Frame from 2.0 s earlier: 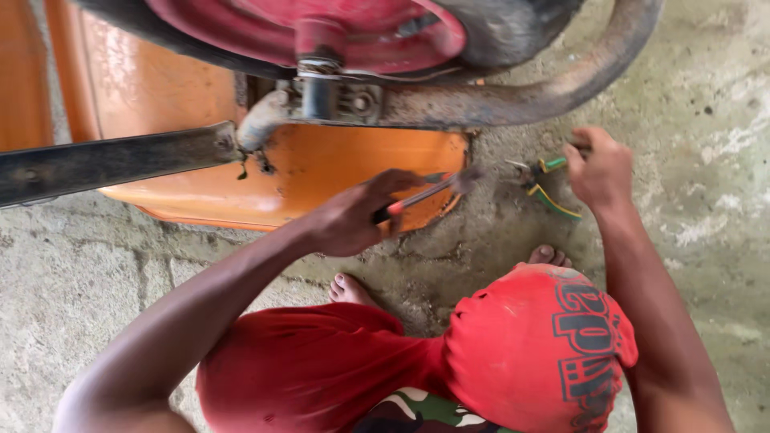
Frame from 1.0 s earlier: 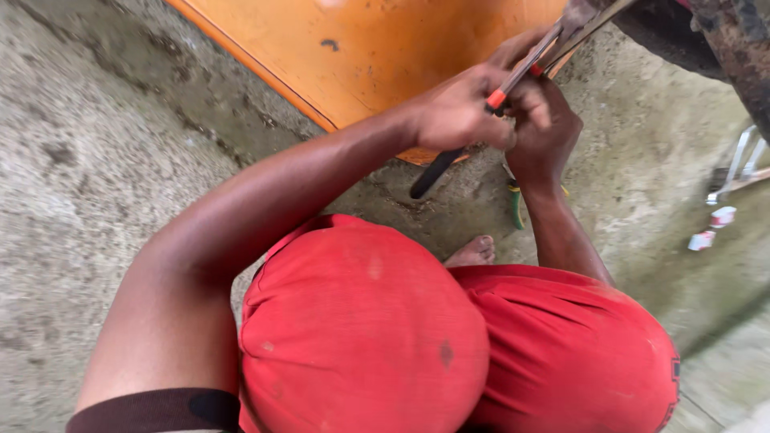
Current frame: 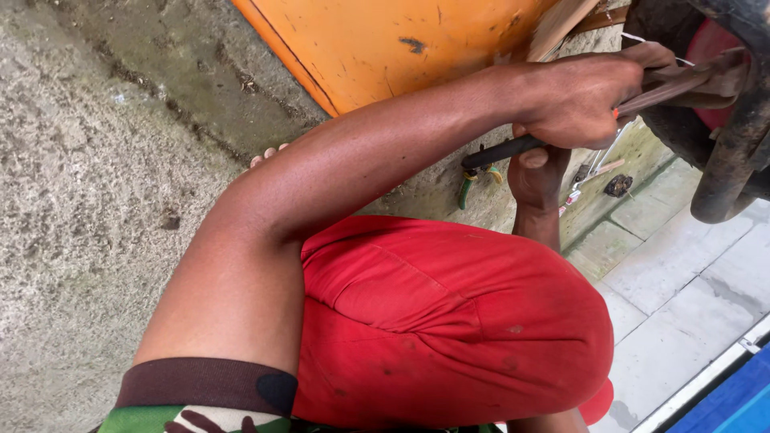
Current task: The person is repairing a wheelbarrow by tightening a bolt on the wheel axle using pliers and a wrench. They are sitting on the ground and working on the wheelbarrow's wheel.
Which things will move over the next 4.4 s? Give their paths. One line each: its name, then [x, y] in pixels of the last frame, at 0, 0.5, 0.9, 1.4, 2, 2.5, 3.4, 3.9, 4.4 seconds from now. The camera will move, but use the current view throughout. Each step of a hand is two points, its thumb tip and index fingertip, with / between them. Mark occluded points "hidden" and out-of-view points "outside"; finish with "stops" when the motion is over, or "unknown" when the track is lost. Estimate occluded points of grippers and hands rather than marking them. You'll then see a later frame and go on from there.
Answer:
green and yellow pliers: [478, 176] [478, 176] [478, 176] [478, 176] [478, 176] [478, 176] [500, 188] outside outside
long wrench-like pincers with black and orange handles: [626, 108] [634, 97] [638, 90] [632, 89] [543, 63] [477, 43] [556, 52] [577, 61] [587, 67]
left hand: [599, 123]/[615, 117] [583, 110]/[632, 89] [586, 102]/[630, 89] [588, 94]/[626, 82] [529, 106]/[563, 62] [490, 83]/[476, 62] [552, 83]/[568, 54] [564, 90]/[572, 67] [564, 95]/[565, 78]
right hand: [539, 158]/[549, 99] [512, 133]/[542, 85] [507, 114]/[542, 85] [506, 75]/[538, 60] [468, 42]/[534, 41] [422, 152]/[461, 102] [512, 204]/[501, 193] outside outside

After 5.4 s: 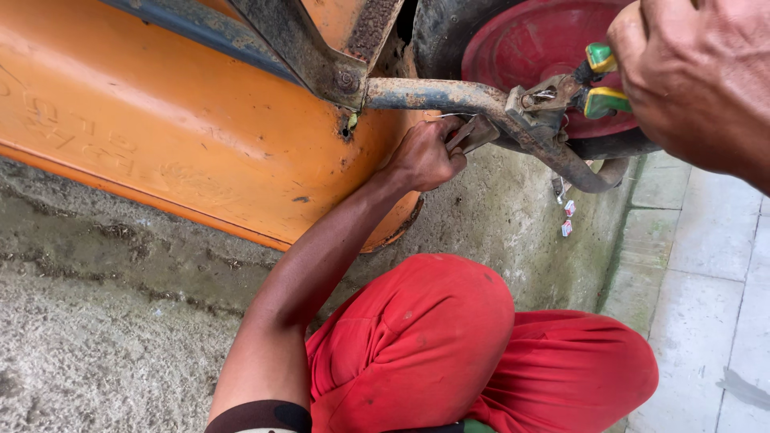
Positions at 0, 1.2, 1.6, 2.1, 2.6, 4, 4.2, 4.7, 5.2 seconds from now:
green and yellow pliers: [587, 87] [500, 158] [503, 134] [495, 147] [498, 142] [515, 142] [530, 151] [521, 153] [519, 141]
long wrench-like pincers with black and orange handles: [464, 136] [429, 140] hidden hidden hidden hidden [410, 159] [406, 159] hidden
small metal nut: [527, 101] [481, 111] [463, 109] [449, 105] [453, 118] [457, 124] [464, 126] [459, 125] [457, 124]
left hand: [454, 158]/[456, 145] [438, 163]/[441, 138] [417, 168]/[420, 143] [416, 166]/[418, 143] [417, 167]/[420, 150] [419, 171]/[413, 161] [423, 169]/[417, 157] [418, 172]/[417, 157] [423, 174]/[424, 156]
right hand: [625, 50]/[637, 26] [481, 243]/[466, 188] [457, 195]/[473, 144] [466, 199]/[448, 146] [478, 213]/[449, 139] [494, 192]/[463, 156] [527, 199]/[472, 178] [509, 197]/[466, 173] [493, 186]/[461, 156]

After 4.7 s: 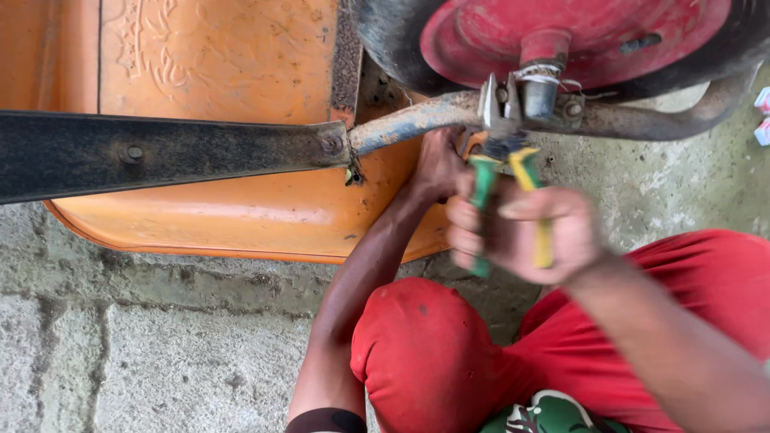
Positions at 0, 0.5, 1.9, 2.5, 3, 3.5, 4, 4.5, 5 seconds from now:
green and yellow pliers: [504, 159] [486, 155] [503, 152] [465, 148] [472, 151] [474, 149] [497, 147] [502, 149] [476, 144]
long wrench-like pincers with black and orange handles: [463, 144] hidden hidden hidden hidden hidden [452, 123] [451, 129] [452, 131]
small metal nut: [502, 94] [497, 96] [497, 92] [487, 95] [486, 87] [488, 82] [486, 73] [479, 73] [490, 77]
left hand: [479, 154]/[476, 138] [482, 157]/[480, 135] [481, 153]/[479, 120] [480, 164]/[477, 127] [478, 157]/[474, 124] [478, 153]/[474, 123] [479, 136]/[476, 110] [475, 143]/[467, 114] [473, 156]/[461, 133]
right hand: [516, 202]/[465, 188] [485, 201]/[444, 180] [517, 200]/[463, 174] [451, 204]/[416, 159] [458, 195]/[419, 149] [467, 199]/[429, 168] [509, 200]/[459, 181] [510, 196]/[461, 184] [466, 191]/[434, 158]

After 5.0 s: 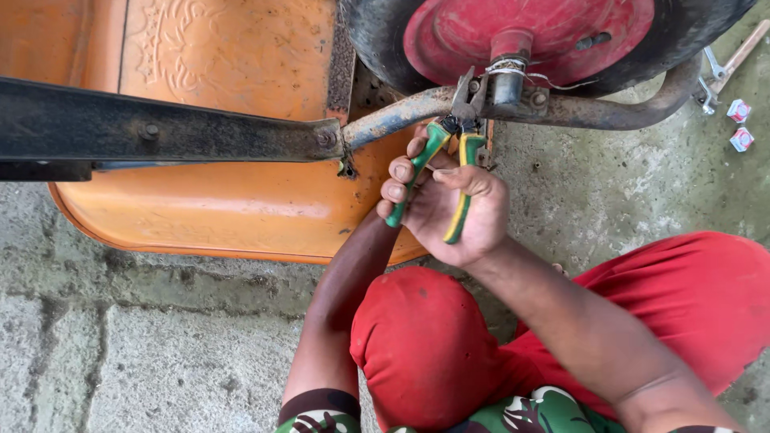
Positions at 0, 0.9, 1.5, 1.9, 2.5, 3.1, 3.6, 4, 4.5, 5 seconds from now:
green and yellow pliers: [456, 133] [481, 141] [460, 139] [459, 138] [485, 141] [444, 130] [452, 135] [445, 133] [471, 141] [457, 135]
left hand: [461, 161]/[450, 140] [469, 159]/[460, 138] [466, 162]/[452, 150] [470, 156]/[461, 143] [475, 162]/[464, 143] [446, 168]/[438, 151] [460, 159]/[461, 141] [441, 169]/[436, 150] [463, 155]/[463, 133] [454, 161]/[450, 139]
right hand: [449, 177]/[419, 148] [494, 184]/[450, 179] [464, 181]/[430, 165] [459, 174]/[427, 150] [501, 178]/[452, 175] [428, 169]/[400, 149] [447, 180]/[411, 143] [429, 175]/[399, 153] [484, 184]/[431, 166] [457, 171]/[421, 162]

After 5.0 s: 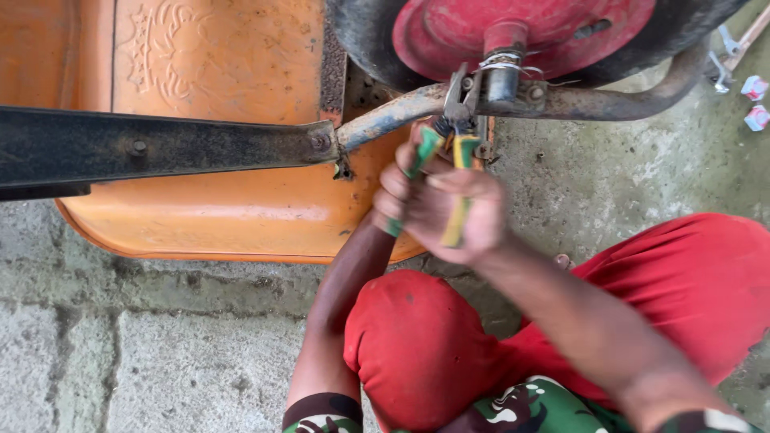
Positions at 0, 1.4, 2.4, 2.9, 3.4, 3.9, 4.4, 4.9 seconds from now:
green and yellow pliers: [451, 135] [483, 135] [479, 137] [428, 123] [455, 137] [487, 135] [446, 132] [431, 120]
left hand: [455, 155]/[450, 132] [465, 147]/[462, 123] [477, 148]/[465, 128] [457, 151]/[451, 136] [470, 146]/[465, 130] [464, 144]/[464, 126] [453, 156]/[450, 133] [458, 148]/[459, 130]
right hand: [453, 171]/[416, 163] [506, 186]/[452, 189] [492, 174]/[435, 177] [397, 172]/[373, 135] [461, 193]/[419, 158] [516, 185]/[453, 185] [441, 179]/[406, 153] [405, 176]/[383, 138]

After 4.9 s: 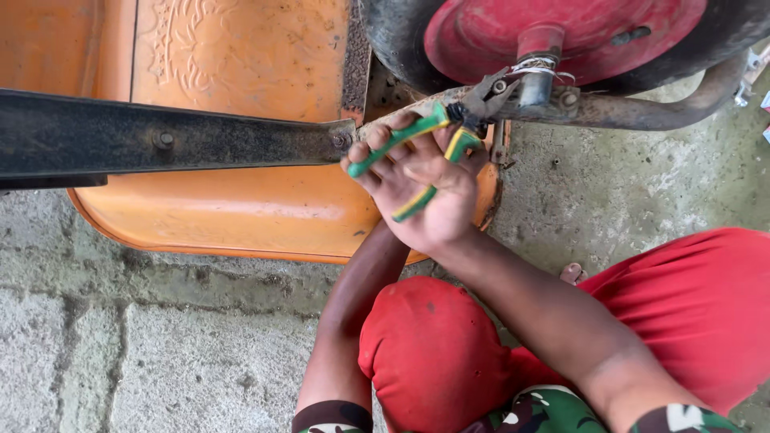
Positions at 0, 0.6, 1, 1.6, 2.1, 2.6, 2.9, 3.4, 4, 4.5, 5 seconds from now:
green and yellow pliers: [457, 123] [487, 138] [480, 140] [462, 131] [515, 141] [452, 119] [473, 137] [462, 132] [476, 197] [506, 266] [487, 269]
long wrench-like pincers with black and orange handles: hidden hidden hidden hidden [472, 137] hidden hidden hidden [469, 129] [477, 134] [486, 127]
small metal nut: [499, 85] [506, 86] [498, 85] [506, 85] [505, 82] [500, 85] [497, 84] [502, 84] [503, 79] [503, 79] [516, 72]
left hand: [474, 151]/[475, 134] [485, 141]/[487, 122] [473, 147]/[475, 130] [481, 155]/[484, 132] [483, 151]/[485, 132] [442, 163]/[441, 134] [464, 155]/[467, 127] [476, 154]/[479, 126] [494, 160]/[490, 130] [487, 141]/[495, 108] [489, 144]/[501, 113]
right hand: [428, 179]/[406, 139] [512, 194]/[448, 174] [470, 195]/[431, 175] [451, 193]/[422, 140] [530, 186]/[483, 196] [425, 159]/[402, 123] [452, 168]/[420, 162] [441, 184]/[406, 130] [496, 250]/[427, 220] [537, 264]/[521, 259] [509, 75]/[552, 54]

